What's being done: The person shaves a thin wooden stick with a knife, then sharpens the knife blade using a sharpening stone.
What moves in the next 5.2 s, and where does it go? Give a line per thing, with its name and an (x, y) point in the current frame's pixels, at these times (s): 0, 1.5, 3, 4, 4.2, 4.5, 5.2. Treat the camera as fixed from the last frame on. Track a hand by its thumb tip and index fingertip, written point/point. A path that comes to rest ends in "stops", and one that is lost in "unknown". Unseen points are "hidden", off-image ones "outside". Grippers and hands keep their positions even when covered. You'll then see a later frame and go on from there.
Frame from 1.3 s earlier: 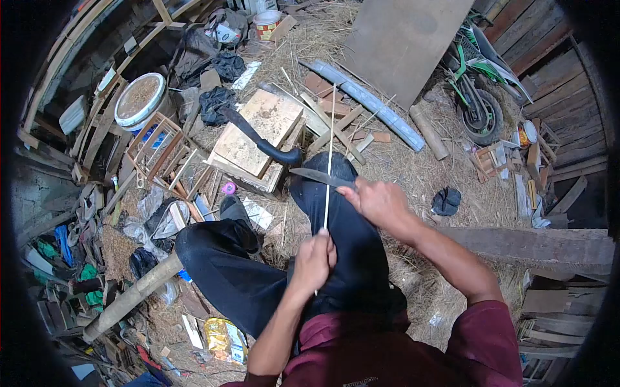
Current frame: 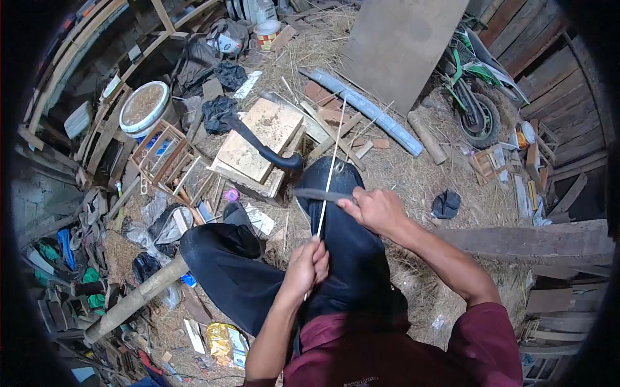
thin wooden stick: (325, 196) (329, 204) (343, 176) (343, 178) (343, 187) (343, 177) (334, 197)
left hand: (316, 235)/(313, 261) (313, 252)/(315, 260) (332, 218)/(339, 225) (332, 227)/(339, 232) (332, 243)/(339, 246) (334, 227)/(340, 230) (324, 259)/(329, 261)
right hand: (339, 203)/(362, 202) (343, 202)/(366, 202) (344, 215)/(368, 213) (348, 200)/(369, 201) (350, 201)/(369, 203) (347, 207)/(368, 208) (342, 205)/(365, 204)

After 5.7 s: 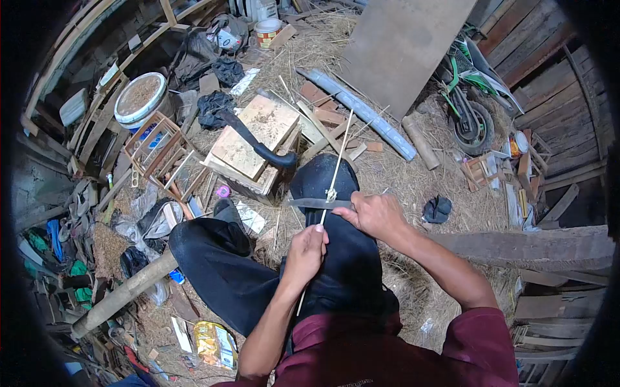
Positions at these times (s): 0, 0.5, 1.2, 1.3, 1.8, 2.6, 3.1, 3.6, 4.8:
thin wooden stick: (324, 213) (325, 253) (320, 201) (320, 199) (328, 188) (337, 192) (327, 227) (323, 233) (321, 224)
straight steel knife: (334, 204) (359, 173) (323, 190) (323, 187) (328, 194) (337, 196) (338, 188) (338, 186) (333, 197)
left hand: (320, 225)/(326, 242) (318, 266)/(321, 285) (317, 200)/(327, 219) (316, 204)/(326, 222) (325, 209)/(326, 222) (333, 215)/(331, 229) (320, 260)/(321, 273) (314, 269)/(313, 280) (317, 247)/(320, 263)
right hand: (336, 212)/(362, 207) (365, 185)/(382, 194) (343, 182)/(351, 194) (343, 182)/(350, 194) (347, 186)/(357, 197) (357, 189)/(364, 199) (361, 183)/(368, 197) (360, 182)/(366, 195) (353, 191)/(359, 200)

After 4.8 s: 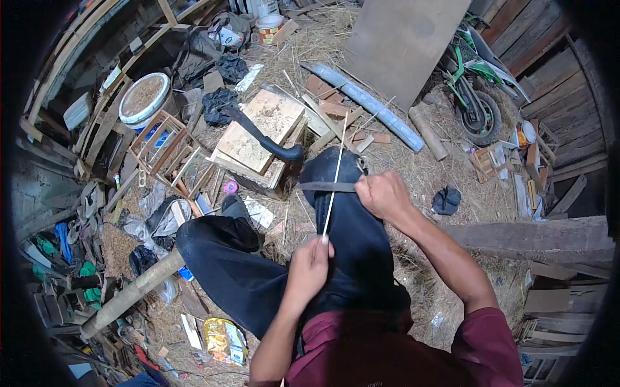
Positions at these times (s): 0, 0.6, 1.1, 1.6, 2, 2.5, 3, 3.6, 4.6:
thin wooden stick: (328, 215) (324, 246) (330, 196) (328, 179) (324, 176) (324, 182) (329, 185) (323, 177) (332, 189)
straight steel knife: (340, 187) (350, 171) (336, 190) (327, 189) (322, 191) (326, 197) (333, 166) (332, 186) (342, 192)
left hand: (324, 238)/(328, 255) (317, 270)/(322, 288) (328, 199)/(339, 217) (325, 192)/(329, 205) (320, 190)/(318, 208) (320, 199)/(321, 218) (327, 195)/(327, 213) (321, 186)/(328, 208) (329, 204)/(329, 231)
right hand: (360, 180)/(367, 190) (370, 171)/(374, 185) (356, 179)/(360, 184) (347, 177)/(352, 183) (344, 177)/(351, 186) (347, 182)/(354, 190) (349, 167)/(364, 181) (357, 180)/(358, 180) (367, 184)/(368, 185)

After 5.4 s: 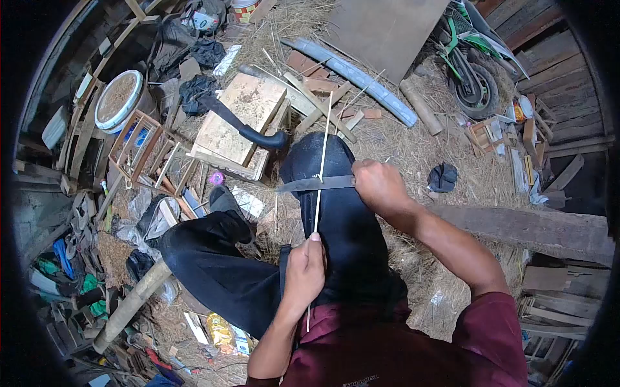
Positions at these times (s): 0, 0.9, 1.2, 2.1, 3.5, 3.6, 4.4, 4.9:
thin wooden stick: (318, 206) (318, 246) (318, 235) (311, 265) (320, 269) (324, 268) (324, 238) (324, 230)
straight steel knife: (332, 182) (340, 160) (339, 180) (349, 164) (355, 160) (358, 158) (335, 179) (332, 178)
left hand: (314, 235)/(318, 262) (321, 237)/(320, 256) (320, 210)/(322, 236) (310, 246)/(304, 273) (326, 257)/(331, 276) (329, 255)/(335, 274) (336, 209)/(344, 228) (332, 214)/(339, 232)
right hand: (361, 175)/(362, 175) (367, 170)/(370, 171) (369, 178)/(370, 177) (375, 175)/(376, 174) (379, 172)/(379, 172) (379, 173)/(378, 172) (362, 180)/(362, 179) (361, 180)/(363, 179)

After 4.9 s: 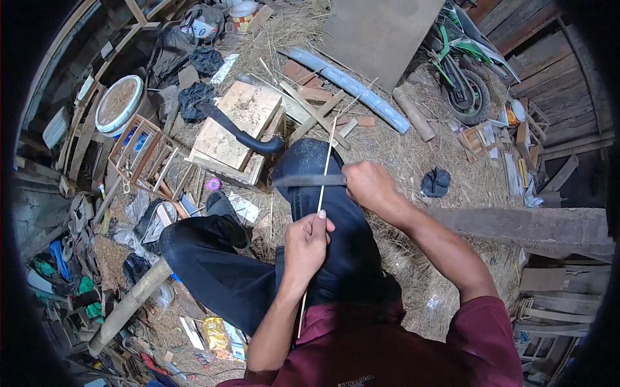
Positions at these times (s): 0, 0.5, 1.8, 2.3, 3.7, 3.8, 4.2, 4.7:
thin wooden stick: (317, 228) (317, 228) (308, 271) (317, 236) (322, 219) (319, 217) (319, 244) (324, 215)
straight steel knife: (325, 180) (328, 192) (332, 174) (331, 184) (337, 187) (332, 184) (341, 159) (336, 182)
left hand: (323, 212)/(331, 230) (324, 212)/(328, 230) (314, 259)/(322, 275) (319, 234)/(330, 254) (327, 206)/(333, 227) (327, 202)/(329, 222) (323, 240)/(325, 256) (330, 198)/(335, 221)
right hand: (352, 181)/(354, 181) (353, 182)/(354, 182) (357, 177)/(359, 178) (357, 183)/(357, 182) (364, 185)/(363, 182) (360, 180)/(361, 180) (364, 174)/(365, 174) (361, 180)/(362, 178)

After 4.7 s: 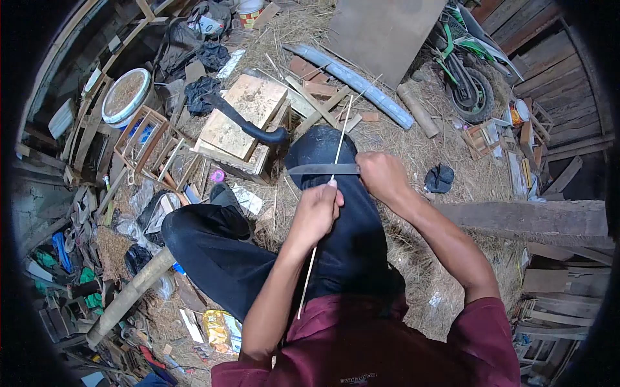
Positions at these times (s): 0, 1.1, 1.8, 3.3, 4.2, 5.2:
thin wooden stick: (327, 198) (328, 192) (317, 259) (323, 225) (320, 218) (316, 199)
straight steel knife: (339, 168) (348, 168) (363, 146) (344, 151) (339, 148) (330, 169)
left hand: (333, 181)/(338, 205) (333, 176)/(338, 203) (320, 246)/(318, 274) (322, 210)/(328, 238) (320, 201)/(317, 229) (321, 172)/(330, 179)
right hand: (364, 166)/(365, 165) (372, 166)/(374, 165) (385, 160)/(385, 161) (368, 161)/(369, 157) (364, 157)/(366, 159) (358, 166)/(362, 169)

